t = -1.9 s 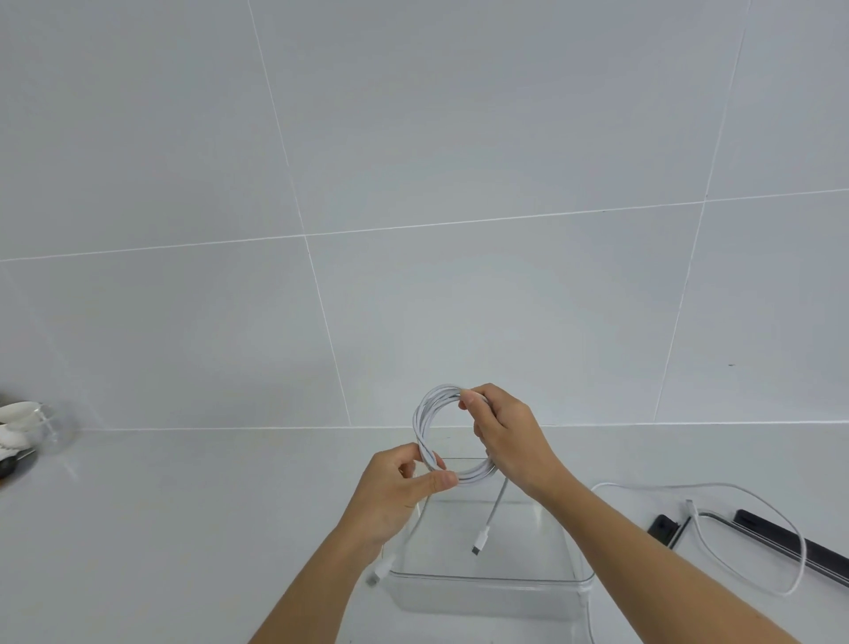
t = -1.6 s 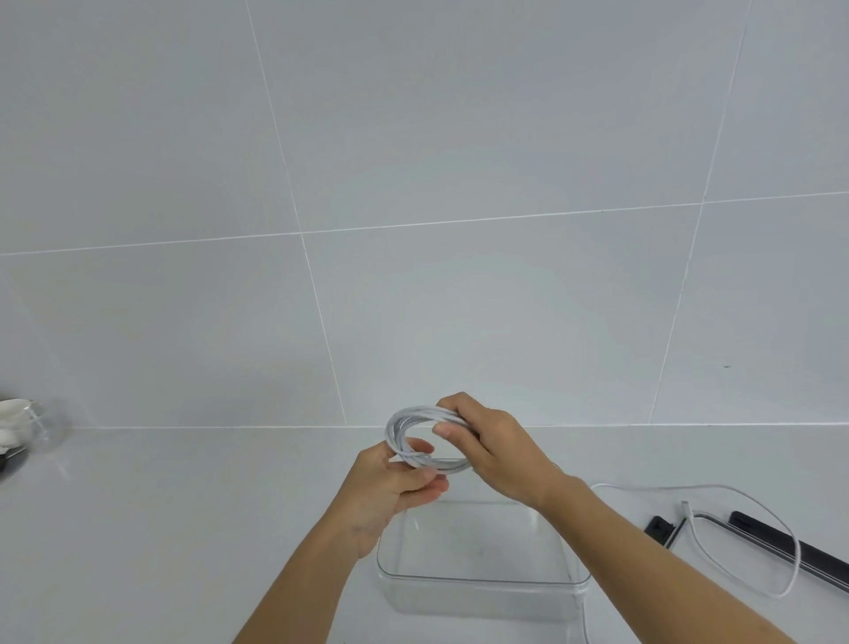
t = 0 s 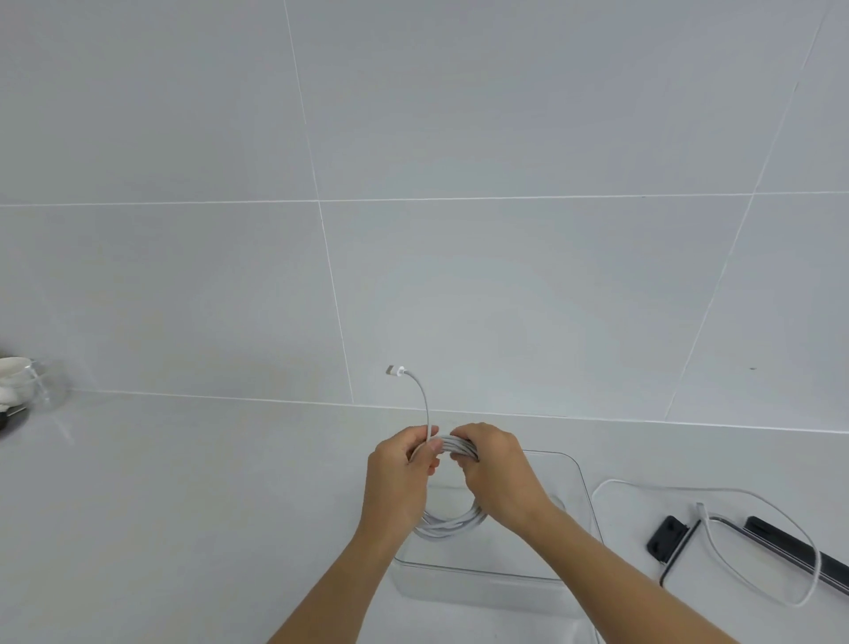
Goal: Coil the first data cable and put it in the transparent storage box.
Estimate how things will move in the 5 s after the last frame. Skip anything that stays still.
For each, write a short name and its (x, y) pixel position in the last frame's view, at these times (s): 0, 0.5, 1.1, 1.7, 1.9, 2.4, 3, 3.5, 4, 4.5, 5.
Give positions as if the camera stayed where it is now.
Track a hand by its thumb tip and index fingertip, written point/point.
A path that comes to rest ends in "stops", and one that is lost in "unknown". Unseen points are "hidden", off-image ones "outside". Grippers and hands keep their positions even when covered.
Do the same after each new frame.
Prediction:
long white USB-A cable: (447, 486) (460, 494) (462, 510) (461, 509) (463, 497) (462, 500) (458, 495) (462, 496) (462, 497) (470, 502) (469, 509)
left hand: (433, 433)/(442, 428) (447, 447)/(447, 462) (449, 467)/(453, 481) (461, 506)/(453, 473) (469, 477)/(452, 450) (469, 484)/(446, 453) (442, 449)/(451, 448) (446, 447)/(449, 450) (452, 453)/(455, 456) (458, 456)/(464, 459) (465, 464)/(467, 464)
right hand: (465, 450)/(451, 447) (481, 466)/(458, 452) (478, 475)/(456, 463) (472, 474)/(457, 464) (469, 464)/(462, 455) (471, 470)/(462, 461) (466, 465)/(458, 456) (462, 473)/(462, 458) (477, 455)/(472, 448) (496, 451)/(496, 460) (505, 469)/(501, 483)

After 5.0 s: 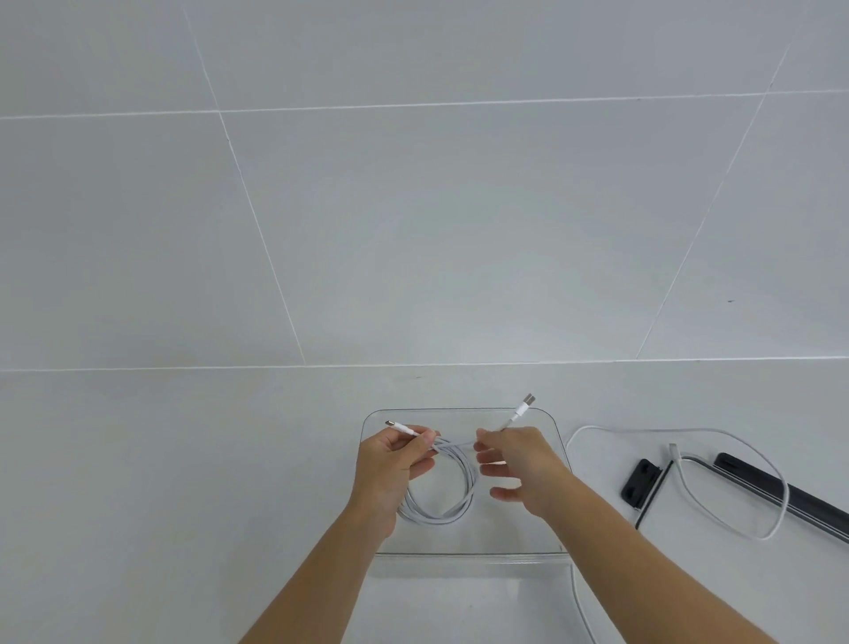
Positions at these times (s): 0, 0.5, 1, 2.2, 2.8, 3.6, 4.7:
long white USB-A cable: (438, 481) (457, 483) (459, 481) (461, 480) (493, 479) stops
left hand: (431, 433)/(434, 433) (442, 440)/(444, 457) (438, 445)/(424, 456) (442, 448)/(440, 457) (472, 462)/(463, 463) (452, 463)/(440, 456) (465, 461)/(462, 469)
right hand: (476, 433)/(472, 448) (494, 452)/(493, 450) (494, 452)/(493, 448) (520, 466)/(516, 467) (549, 464)/(523, 453) (536, 465)/(523, 462) (516, 486)/(519, 460)

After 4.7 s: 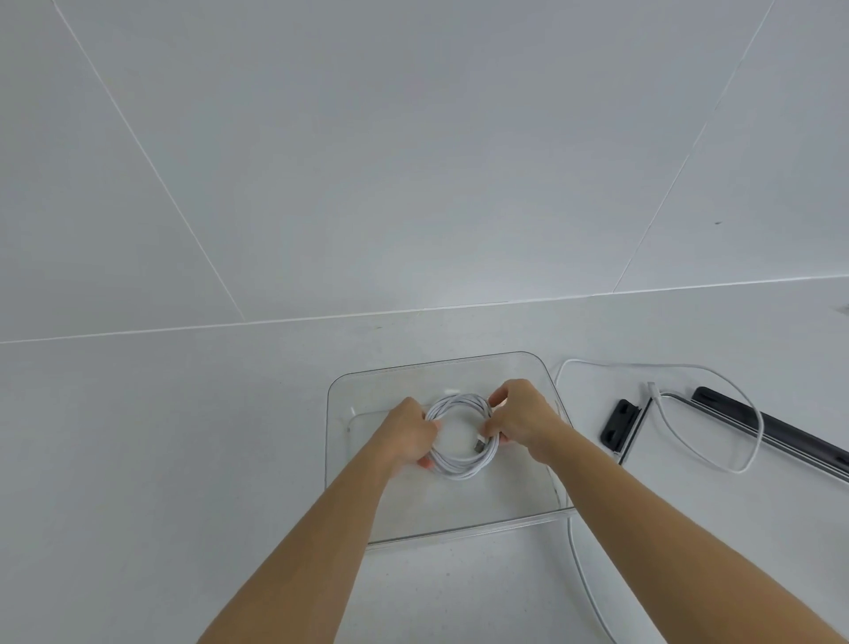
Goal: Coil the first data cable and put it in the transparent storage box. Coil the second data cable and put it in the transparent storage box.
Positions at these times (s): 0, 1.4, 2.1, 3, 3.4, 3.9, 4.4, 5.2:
long white USB-A cable: (460, 436) (488, 431) (493, 431) stops
shorter white USB-C cable: (678, 367) (678, 367) (678, 367) (678, 367) (678, 367) (722, 374) (837, 295) (722, 236)
left hand: (436, 419)/(433, 429) (463, 424)/(456, 421) (461, 404)/(455, 411) (768, 430)/(744, 356) (724, 470)/(708, 439) (723, 429)/(715, 434) (736, 299)/(761, 318) (585, 375)/(602, 419)
right hand: (492, 442)/(495, 414) (517, 407)/(506, 394) (507, 392)/(509, 386) (741, 463)/(782, 380) (765, 491)/(719, 444) (769, 441)/(753, 446) (805, 319)/(823, 290) (717, 211)/(757, 238)

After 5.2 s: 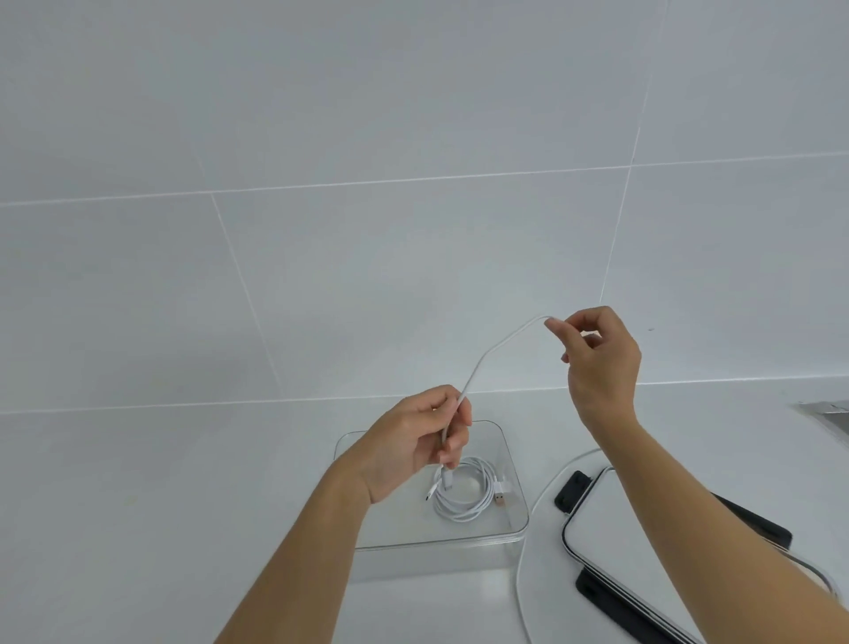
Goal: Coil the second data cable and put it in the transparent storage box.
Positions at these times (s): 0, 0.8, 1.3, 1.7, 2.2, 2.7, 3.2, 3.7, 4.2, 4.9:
shorter white USB-C cable: (524, 327) (423, 386) (387, 417) (398, 397) (384, 336) (370, 332) (381, 355) (403, 379) (412, 388) (346, 349)
left hand: (462, 401)/(467, 424) (345, 340)/(360, 345) (388, 375)/(406, 392) (404, 377)/(423, 406) (338, 334)/(345, 360) (318, 333)/(322, 351) (338, 344)/(345, 363) (367, 365)/(363, 393) (381, 369)/(380, 396) (291, 332)/(286, 350)
right hand: (547, 315)/(565, 330) (481, 411)/(476, 405) (410, 405)/(407, 414) (419, 372)/(428, 363) (468, 334)/(473, 334) (436, 350)/(434, 355) (376, 380)/(398, 390) (415, 397)/(423, 400) (411, 407)/(429, 408) (475, 387)/(479, 382)

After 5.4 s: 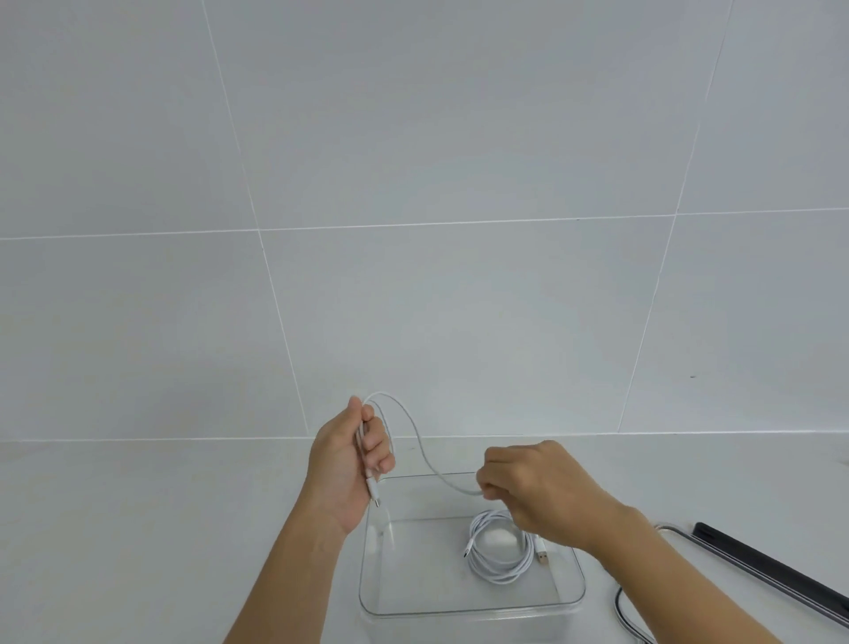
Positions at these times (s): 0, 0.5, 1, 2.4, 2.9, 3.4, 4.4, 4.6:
shorter white USB-C cable: (401, 433) (436, 467) (443, 444) (394, 475) (448, 468) (441, 460) (450, 497) (427, 473)
left hand: (360, 395)/(373, 420) (438, 420)/(450, 467) (432, 397)/(433, 444) (400, 400)/(412, 427) (449, 429)/(442, 479) (392, 390)/(392, 462) (437, 424)/(427, 472) (411, 418)/(394, 456)
right hand: (503, 492)/(504, 498) (441, 443)/(437, 455) (470, 399)/(490, 401) (440, 525)/(442, 534) (440, 453)/(472, 452) (471, 405)/(438, 397) (453, 435)/(450, 458) (473, 441)/(467, 454)

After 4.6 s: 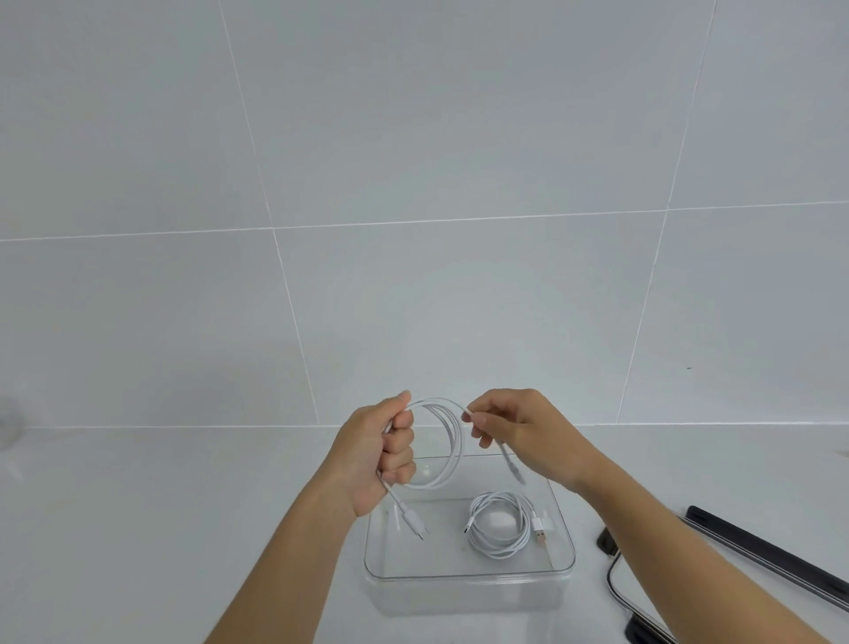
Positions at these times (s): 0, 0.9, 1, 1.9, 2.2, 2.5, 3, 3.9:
shorter white USB-C cable: (424, 444) (431, 446) (433, 450) (446, 469) (452, 467) (447, 464) (439, 448) (445, 449)
left hand: (411, 394)/(394, 426) (423, 402)/(400, 423) (423, 405)/(402, 426) (442, 422)/(417, 444) (447, 418)/(423, 444) (433, 413)/(412, 438) (430, 413)/(406, 431) (427, 406)/(431, 435)
right hand: (467, 416)/(462, 427) (441, 451)/(456, 435) (443, 455)/(462, 424) (453, 466)/(457, 457) (467, 452)/(453, 448) (442, 452)/(443, 461) (445, 474)/(439, 465) (472, 445)/(458, 447)

